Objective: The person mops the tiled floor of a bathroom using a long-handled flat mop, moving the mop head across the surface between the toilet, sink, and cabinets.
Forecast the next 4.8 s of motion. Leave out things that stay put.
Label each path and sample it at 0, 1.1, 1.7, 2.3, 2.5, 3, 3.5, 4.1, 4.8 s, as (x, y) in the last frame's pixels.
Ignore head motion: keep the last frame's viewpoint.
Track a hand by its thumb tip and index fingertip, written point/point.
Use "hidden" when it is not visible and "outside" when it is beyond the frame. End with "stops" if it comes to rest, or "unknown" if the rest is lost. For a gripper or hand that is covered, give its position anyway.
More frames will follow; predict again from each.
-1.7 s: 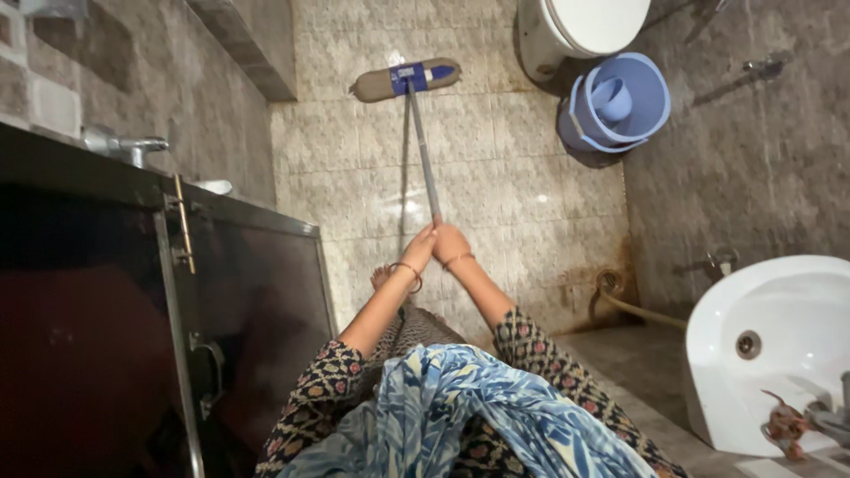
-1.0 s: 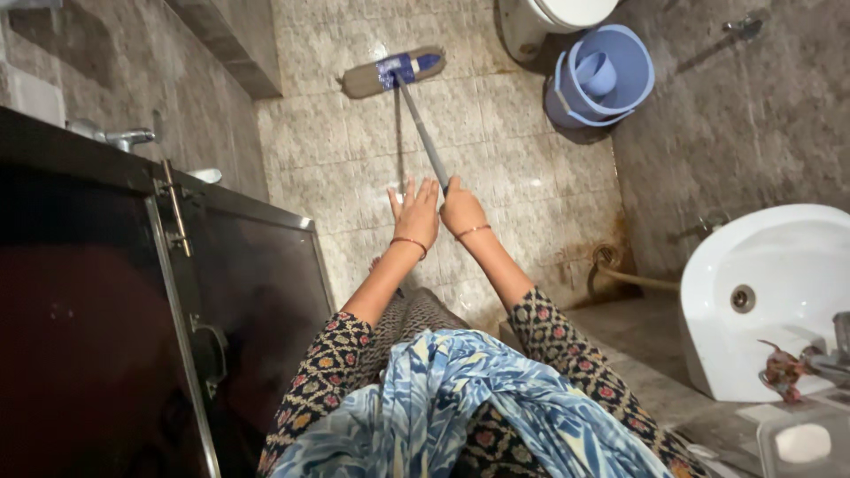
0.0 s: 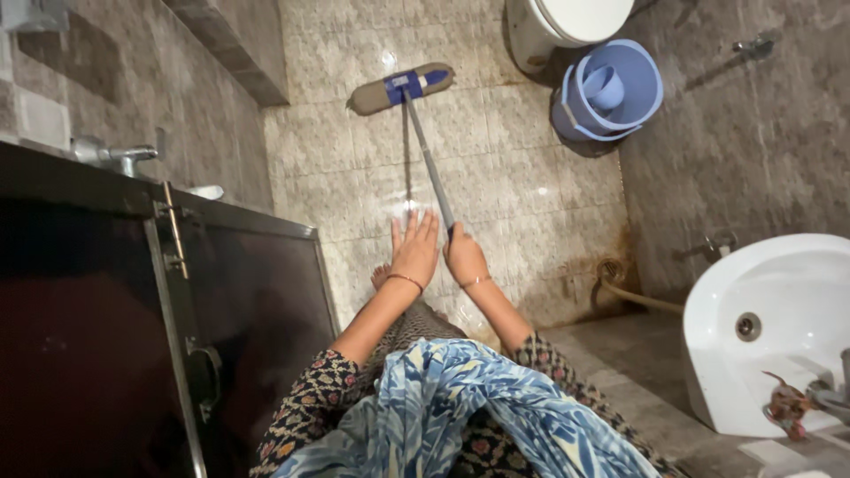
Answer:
long-handled flat mop with blue and brown head: (413, 116) (429, 203) (420, 138) (418, 78) (418, 106) (430, 224) (416, 147) (417, 85) (426, 213)
left hand: (437, 248)/(434, 215) (460, 290)/(474, 265) (445, 259)/(451, 229) (427, 221)/(427, 189) (432, 227)/(436, 196) (472, 321)/(484, 297) (447, 271)/(446, 236) (427, 250)/(422, 217) (469, 321)/(480, 302)
right hand: (451, 238)/(456, 230) (466, 299)/(477, 272) (450, 252)/(460, 247) (455, 169)/(457, 162) (451, 193)/(454, 187) (476, 328)/(481, 305) (451, 270)/(459, 259) (455, 181)/(459, 176) (472, 332)/(476, 310)

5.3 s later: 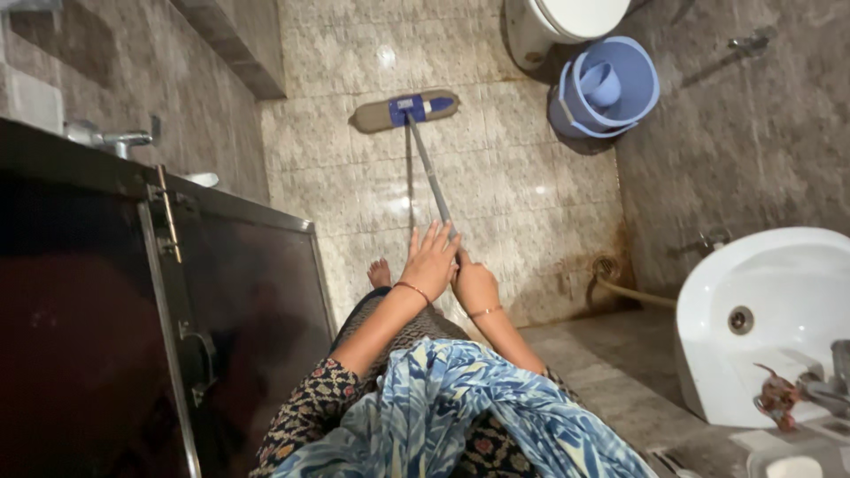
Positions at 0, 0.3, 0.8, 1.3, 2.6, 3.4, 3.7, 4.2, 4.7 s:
long-handled flat mop with blue and brown head: (418, 139) (418, 80) (420, 92) (435, 210) (411, 75) (422, 197) (405, 127) (400, 49) (406, 127)
left hand: (454, 269)/(458, 236) (440, 244)/(441, 208) (438, 253)/(436, 219) (478, 309)/(489, 280) (432, 236)/(431, 204) (473, 309)/(459, 308) (445, 249)/(448, 245) (422, 161)/(422, 158) (435, 202)/(445, 215)
right hand: (456, 270)/(461, 249) (456, 191)/(454, 176) (460, 201)/(457, 187) (488, 326)/(486, 300) (455, 187)/(451, 170) (455, 328)/(455, 307) (440, 265)/(440, 245) (441, 154)/(446, 141) (435, 235)/(439, 216)

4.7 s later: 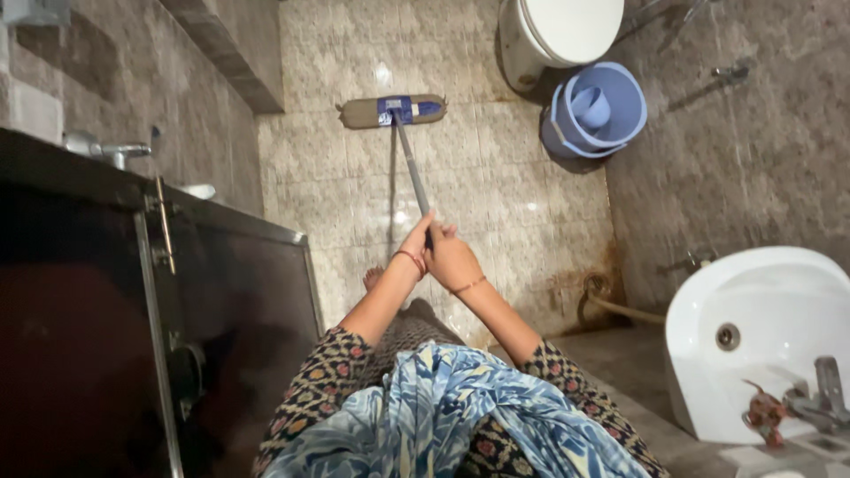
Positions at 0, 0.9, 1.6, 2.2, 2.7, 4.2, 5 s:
long-handled flat mop with blue and brown head: (404, 138) (394, 140) (391, 79) (402, 192) (402, 185) (433, 188) (439, 179)
left hand: (430, 212)/(440, 226) (425, 239)/(435, 250) (427, 180)/(434, 156) (445, 290)/(454, 264) (439, 290)/(455, 270) (432, 317)/(448, 299) (428, 309)/(446, 287)
right hand: (430, 247)/(435, 228) (419, 276)/(428, 252) (432, 183)/(434, 172) (447, 295)/(445, 283) (441, 299)/(440, 284) (426, 324)/(429, 307) (420, 318)/(426, 299)

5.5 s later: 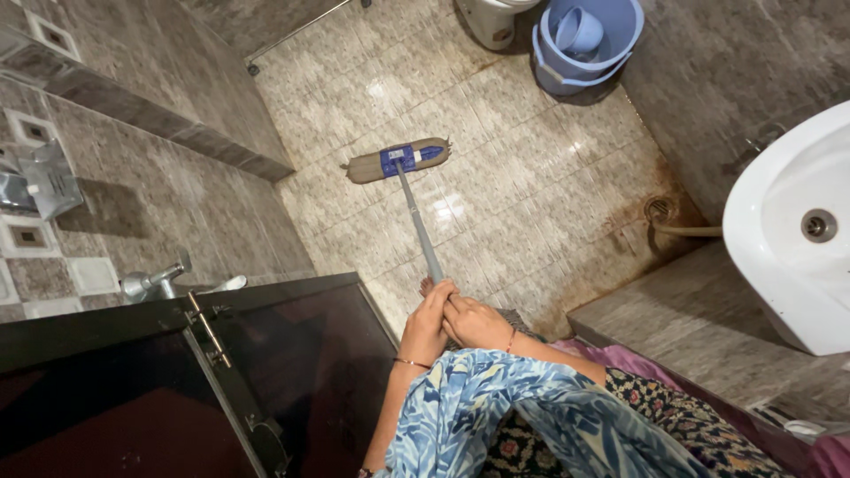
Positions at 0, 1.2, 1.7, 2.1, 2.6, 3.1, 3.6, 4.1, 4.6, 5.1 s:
long-handled flat mop with blue and brown head: (406, 189) (410, 204) (401, 212) (398, 210) (401, 243) (401, 264) (404, 271) (407, 277) (408, 260) (391, 214)
left hand: (446, 312)/(452, 286) (456, 311)/(465, 286) (434, 270)/(441, 244) (416, 243)/(440, 241) (442, 263)/(450, 268) (450, 300)/(452, 280) (453, 325)/(454, 304) (468, 334)/(463, 309) (472, 328)/(464, 307) (467, 289)/(461, 270)
right hand: (445, 321)/(445, 303) (455, 316)/(456, 300) (439, 274)/(435, 259) (426, 285)/(421, 260) (455, 324)/(448, 301) (454, 311)/(445, 298) (452, 317)/(443, 303) (463, 323)/(454, 307) (460, 301)/(469, 296) (452, 277)/(451, 261)

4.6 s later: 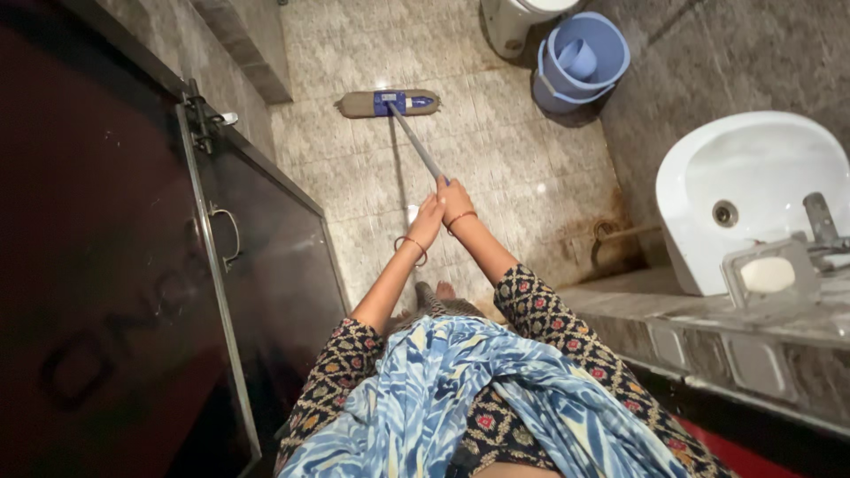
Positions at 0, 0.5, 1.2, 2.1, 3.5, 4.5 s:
long-handled flat mop with blue and brown head: (406, 127) (402, 91) (389, 34) (402, 91) (394, 70) (381, 38)
left hand: (445, 198)/(442, 189) (449, 168)/(447, 159) (426, 106)/(420, 100) (445, 145)/(430, 125) (421, 137)/(436, 139) (397, 95)/(409, 94)
right hand: (440, 181)/(447, 184) (437, 166)/(439, 155) (420, 93)/(421, 90) (461, 182)/(453, 166) (425, 151)/(430, 142) (405, 108)/(406, 95)

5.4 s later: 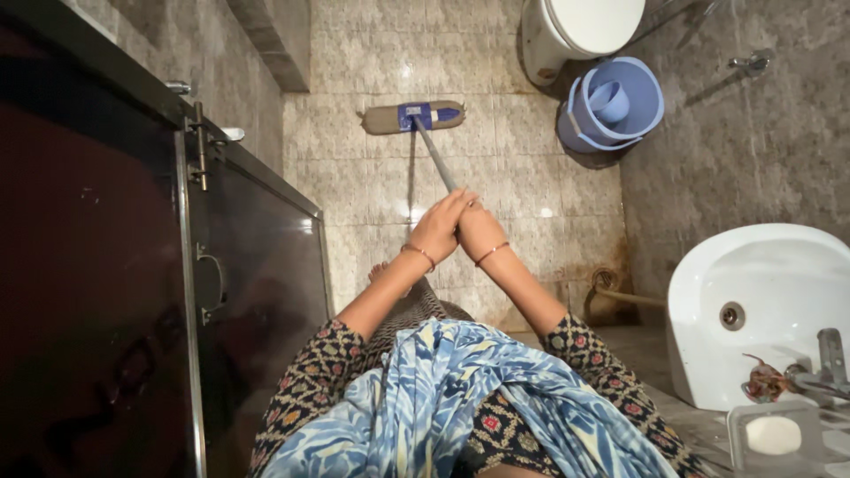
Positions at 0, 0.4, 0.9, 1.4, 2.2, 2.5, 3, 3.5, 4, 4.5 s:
long-handled flat mop with blue and brown head: (428, 141) (428, 125) (420, 67) (418, 91) (429, 111) (430, 70) (428, 59) (430, 133) (427, 116) (429, 63)
left hand: (454, 226)/(473, 196) (444, 213)/(458, 187) (434, 171)/(422, 141) (437, 194)/(433, 161) (441, 220)/(446, 199) (449, 190)/(450, 167) (440, 178)/(436, 153) (455, 235)/(462, 218) (450, 226)/(454, 208) (441, 187)/(443, 164)
right hand: (464, 222)/(467, 213) (455, 212)/(459, 197) (428, 143)/(436, 131) (442, 170)/(447, 164) (452, 209)/(454, 192) (451, 162)/(457, 150) (452, 159)/(455, 149) (472, 242)/(473, 223) (456, 214)/(462, 201) (454, 148)/(455, 135)

